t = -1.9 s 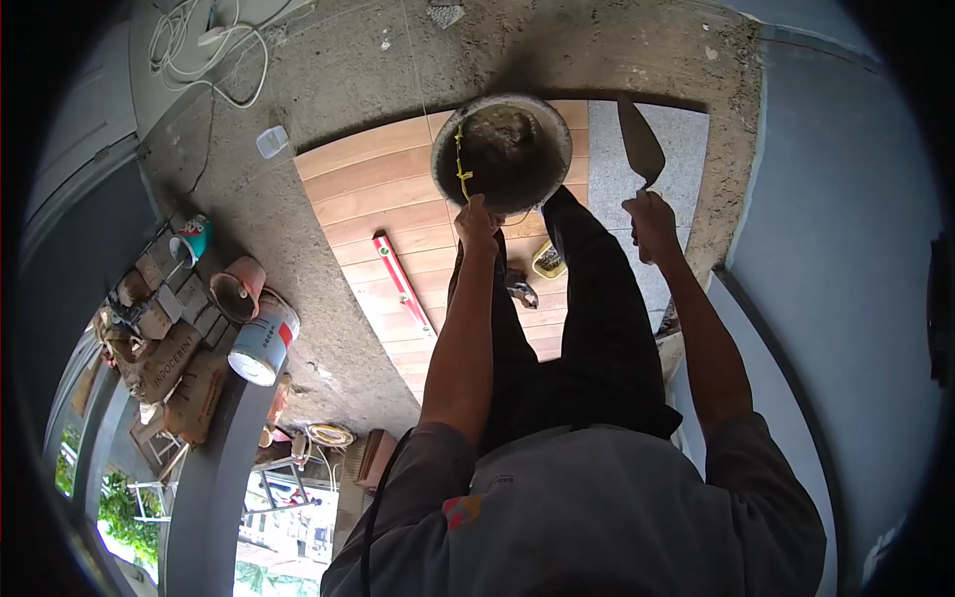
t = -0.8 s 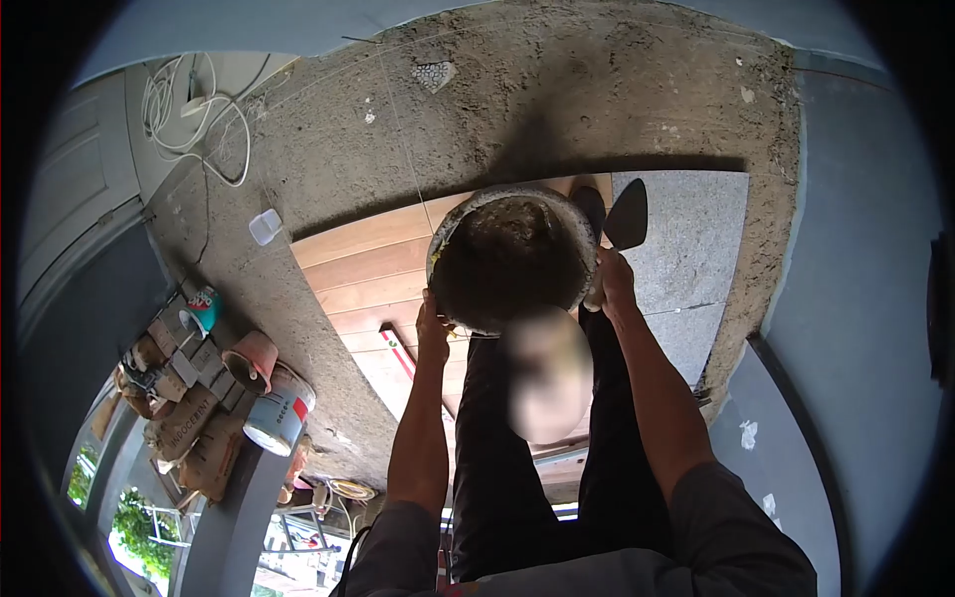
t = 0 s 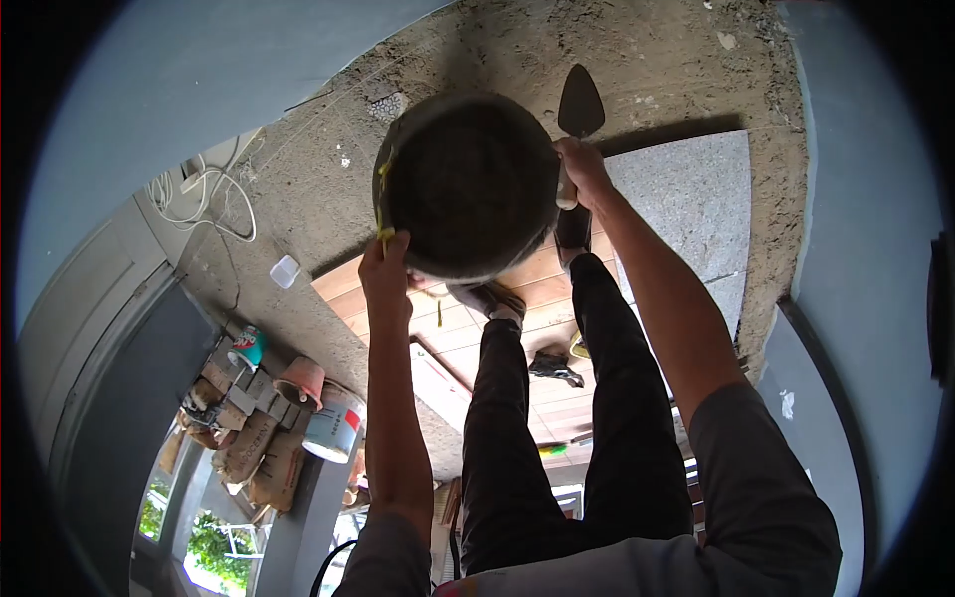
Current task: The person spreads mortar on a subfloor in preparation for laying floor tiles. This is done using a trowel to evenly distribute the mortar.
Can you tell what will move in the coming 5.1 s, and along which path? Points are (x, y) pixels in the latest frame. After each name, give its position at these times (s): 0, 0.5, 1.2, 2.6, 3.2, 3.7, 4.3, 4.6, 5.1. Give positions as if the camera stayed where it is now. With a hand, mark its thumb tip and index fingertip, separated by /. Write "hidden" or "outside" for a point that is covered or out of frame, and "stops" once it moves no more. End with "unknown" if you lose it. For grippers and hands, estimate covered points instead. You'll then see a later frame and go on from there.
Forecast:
grey mortar bucket with yellow rope: (467, 187) (480, 106) (508, 84) (490, 88) (495, 84) (503, 85) (491, 91) (488, 98) (485, 96)
steel trowel with wooden handle: (579, 116) (562, 152) (538, 115) hidden (536, 139) (549, 129) (558, 114) (544, 113) (519, 113)
left hand: (403, 232)/(403, 240) (452, 98)/(443, 112) (490, 64)/(487, 79) (515, 83)/(509, 100) (515, 83)/(506, 101) (510, 83)/(502, 103) (504, 83)/(493, 102) (507, 86)/(499, 104) (481, 87)/(478, 99)
right hand: (557, 145)/(554, 151) (579, 160)/(585, 143) (545, 120)/(549, 123) (506, 144)/(505, 144) (522, 144)/(527, 152) (547, 130)/(555, 141) (580, 137)/(578, 117) (520, 85)/(515, 77) (530, 130)/(526, 125)

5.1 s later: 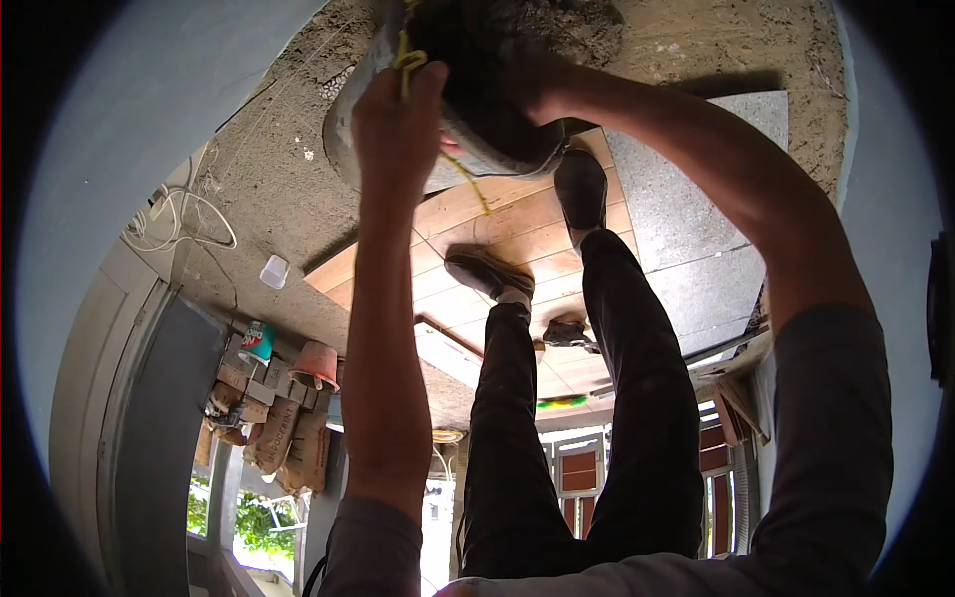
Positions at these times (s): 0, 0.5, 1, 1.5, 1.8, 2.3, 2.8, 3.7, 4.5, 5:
grey mortar bucket with yellow rope: (448, 82) (430, 115) (419, 141) (402, 159) (401, 154) (391, 166) (375, 177) (384, 174) (392, 174) (386, 160)
steel trowel with wooden handle: (506, 87) (470, 92) (418, 158) (414, 163) (409, 143) (401, 187) (432, 151) hidden hidden (369, 164)
left hand: (439, 70)/(439, 85) (345, 142)/(350, 131) (347, 169)/(349, 166) (337, 179)/(340, 180) (313, 177)/(312, 169) (325, 190)/(330, 195) (310, 201)/(320, 202) (324, 191)/(331, 190) (313, 190)/(318, 174) (301, 189)/(303, 179)
right hand: (524, 102)/(518, 95) (480, 96)/(484, 80) (401, 166)/(423, 175) (415, 163)/(432, 177) (398, 130)/(406, 149) (388, 189)/(409, 200) (422, 149)/(441, 147) (413, 196)/(433, 197) (384, 196)/(408, 210) (355, 165)/(372, 177)

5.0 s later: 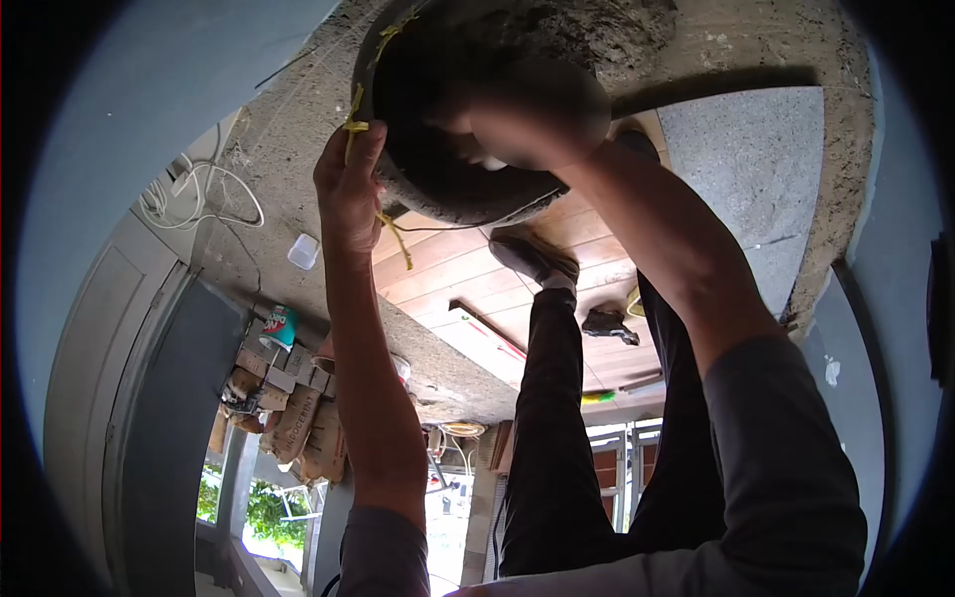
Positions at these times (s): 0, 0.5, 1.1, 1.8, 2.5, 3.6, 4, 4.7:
grey mortar bucket with yellow rope: (470, 104) (456, 110) (450, 121) (432, 128) (420, 135) (399, 139) (412, 117) (420, 112)
steel trowel with wooden handle: (436, 119) (469, 122) (463, 118) (464, 140) hidden (488, 131) (517, 117) (491, 113)
left hand: (371, 125)/(370, 120) (354, 133)/(360, 137) (354, 151)/(353, 142) (378, 137)/(383, 149) (374, 140)/(382, 144) (325, 154)/(327, 170) (403, 84)/(395, 98) (415, 84)/(414, 103)
right hand: (420, 118)/(437, 134) (461, 125)/(475, 132) (460, 117)/(485, 133) (458, 150)/(484, 153) (418, 129)/(409, 95) (498, 129)/(508, 124) (534, 130)/(547, 126) (510, 122)/(513, 121)

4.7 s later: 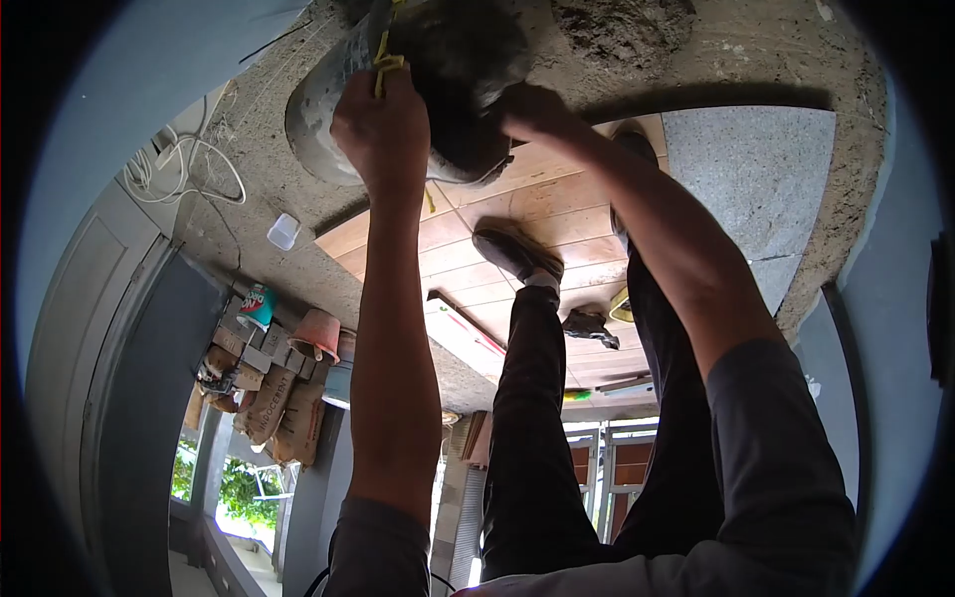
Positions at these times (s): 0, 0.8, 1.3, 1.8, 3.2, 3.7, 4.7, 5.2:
grey mortar bucket with yellow rope: (403, 97) (382, 87) (394, 110) (395, 148) (370, 265) (398, 207) (404, 174) (419, 151)
steel trowel with wooden handle: (485, 101) (477, 96) (482, 100) hidden hidden hidden (456, 135) (442, 139)
left hand: (400, 65)/(398, 86) (403, 50)/(399, 68) (417, 62)/(406, 76) (413, 87)/(406, 90) (416, 209)/(390, 203) (477, 155)/(463, 132) (459, 119)/(429, 108) (456, 104)/(425, 99)
right hand: (505, 113)/(508, 112) (483, 114)/(487, 107) (493, 106)/(509, 101) (475, 102)/(472, 89) (345, 147)/(334, 146) (382, 133)/(373, 132) (441, 136)/(453, 141) (419, 133)/(418, 143)

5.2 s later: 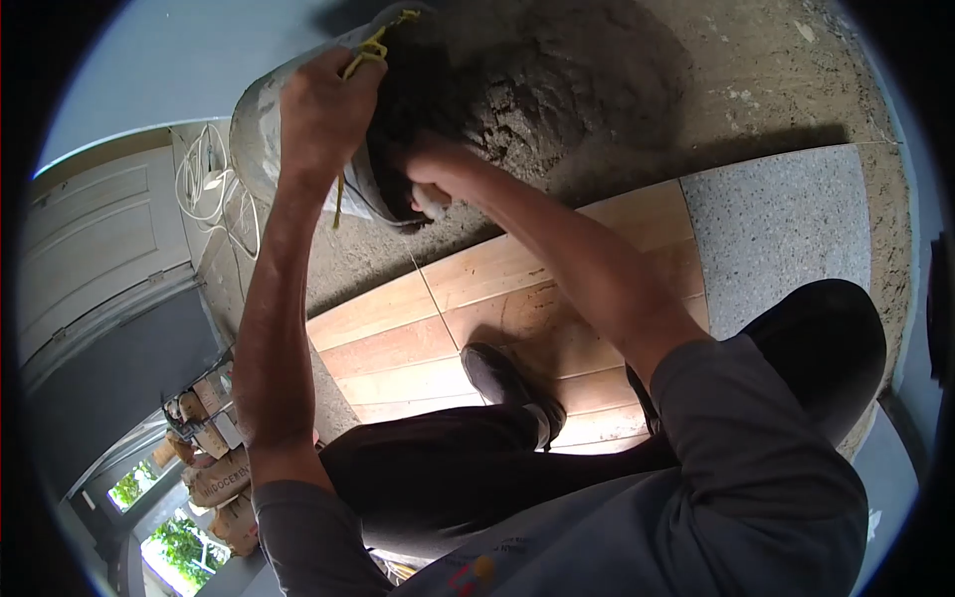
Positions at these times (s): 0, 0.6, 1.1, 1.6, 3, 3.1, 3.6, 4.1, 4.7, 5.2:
grey mortar bucket with yellow rope: (343, 122) (354, 116) (359, 123) (341, 137) (336, 125) (337, 124) (327, 138) (325, 150) (330, 162) (329, 168)
steel trowel with wooden handle: (406, 172) (397, 169) (416, 163) (423, 173) (414, 89) (399, 59) hidden hidden (419, 124) (429, 106)
left hand: (381, 61)/(361, 68) (370, 66)/(353, 75) (392, 56)/(372, 61) (392, 53)/(373, 62) (343, 60)/(333, 77) (347, 57)/(334, 70) (353, 76)/(342, 72) (359, 73)/(346, 84) (352, 84)/(340, 98) (341, 83)/(333, 95)
right hand: (380, 156)/(380, 172) (373, 163)/(371, 168) (405, 165)/(419, 175) (424, 170)/(431, 170) (437, 103)/(436, 103) (415, 83)/(412, 78) (380, 108)/(383, 105) (393, 123)/(392, 122) (441, 141)/(445, 132) (468, 105)/(474, 98)

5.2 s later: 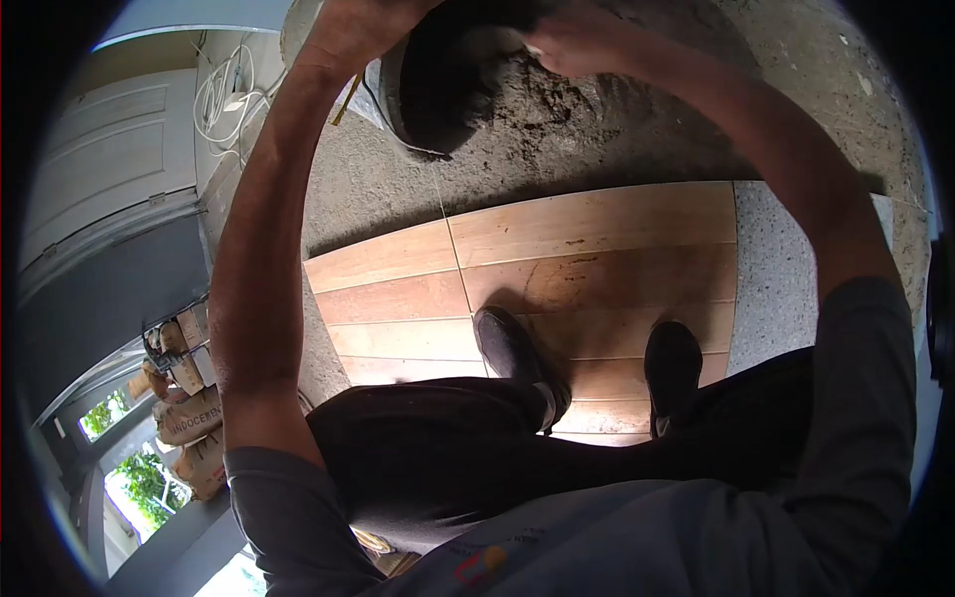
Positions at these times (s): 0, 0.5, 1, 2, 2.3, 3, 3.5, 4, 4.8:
grey mortar bucket with yellow rope: (400, 63) (393, 69) (383, 73) (386, 54) (387, 52) (395, 85) (429, 107) (427, 105) (293, 119)
steel trowel with wooden handle: (504, 45) (517, 36) (487, 105) (495, 118) (461, 73) (465, 52) (468, 98) (470, 142) outside
left hand: outside outside outside outside/(318, 8) outside/(305, 11) (294, 8)/(281, 39) (354, 7)/(337, 27) (356, 36)/(334, 54) (176, 114)/(185, 130)
right hand: (546, 54)/(553, 49) (532, 68)/(536, 59) (495, 119)/(519, 139) (509, 145)/(524, 171) (470, 95)/(488, 107) (480, 60)/(490, 61) (482, 136)/(486, 128) (473, 160)/(463, 156) outside

